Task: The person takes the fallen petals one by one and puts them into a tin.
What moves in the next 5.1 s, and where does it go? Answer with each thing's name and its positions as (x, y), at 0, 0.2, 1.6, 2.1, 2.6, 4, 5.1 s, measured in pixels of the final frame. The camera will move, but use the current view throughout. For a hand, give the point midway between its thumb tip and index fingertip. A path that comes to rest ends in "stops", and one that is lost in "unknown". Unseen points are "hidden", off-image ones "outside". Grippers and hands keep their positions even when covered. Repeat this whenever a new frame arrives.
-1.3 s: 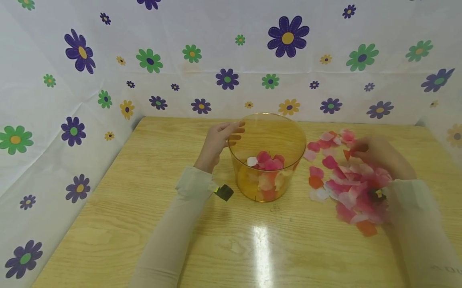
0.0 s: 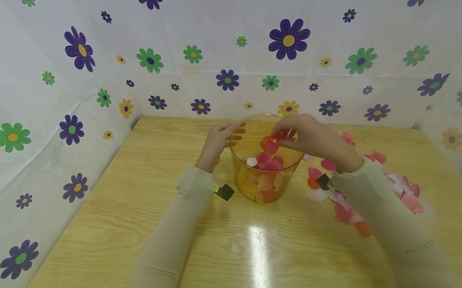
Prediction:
red-orange petal: (269, 145) (279, 140) (264, 158) stops
right hand: (266, 142) (265, 145) (328, 156) (338, 165) unknown

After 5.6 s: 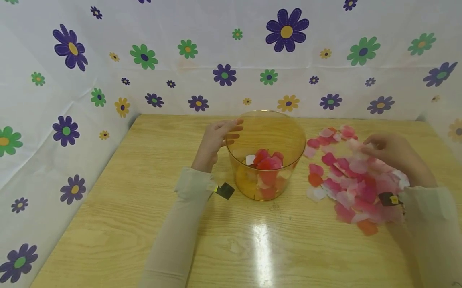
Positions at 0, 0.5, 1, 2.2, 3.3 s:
pale peach-pink petal: (359, 149) (359, 140) (353, 132) (269, 151) hidden
right hand: (343, 149) (346, 143) (343, 135) (256, 143) (309, 131)

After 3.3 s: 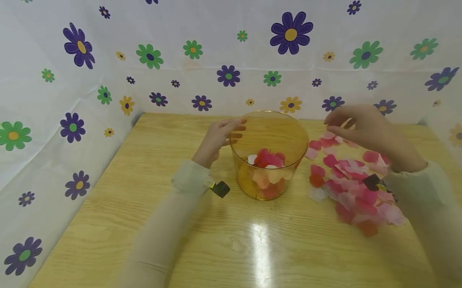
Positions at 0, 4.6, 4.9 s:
pink and white petal: hidden (357, 154) (354, 139)
left hand: (236, 122) (226, 136) (226, 136)
right hand: (312, 131) (335, 149) (333, 136)

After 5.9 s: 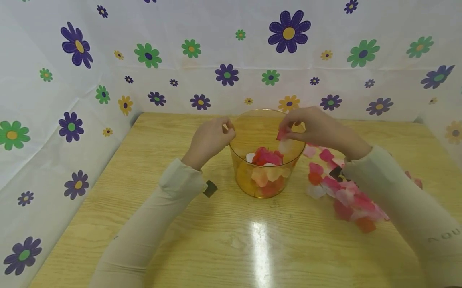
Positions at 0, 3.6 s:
right hand: (272, 137) (331, 154)

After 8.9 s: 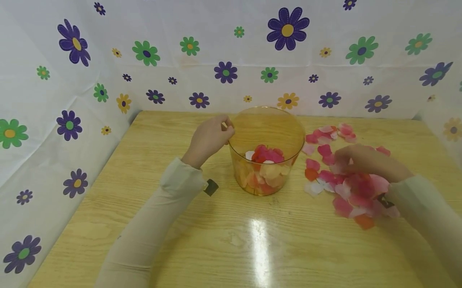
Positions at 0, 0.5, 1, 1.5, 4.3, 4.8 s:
light pink petal: (337, 168) (337, 168) (333, 167) hidden (277, 154) (277, 154)

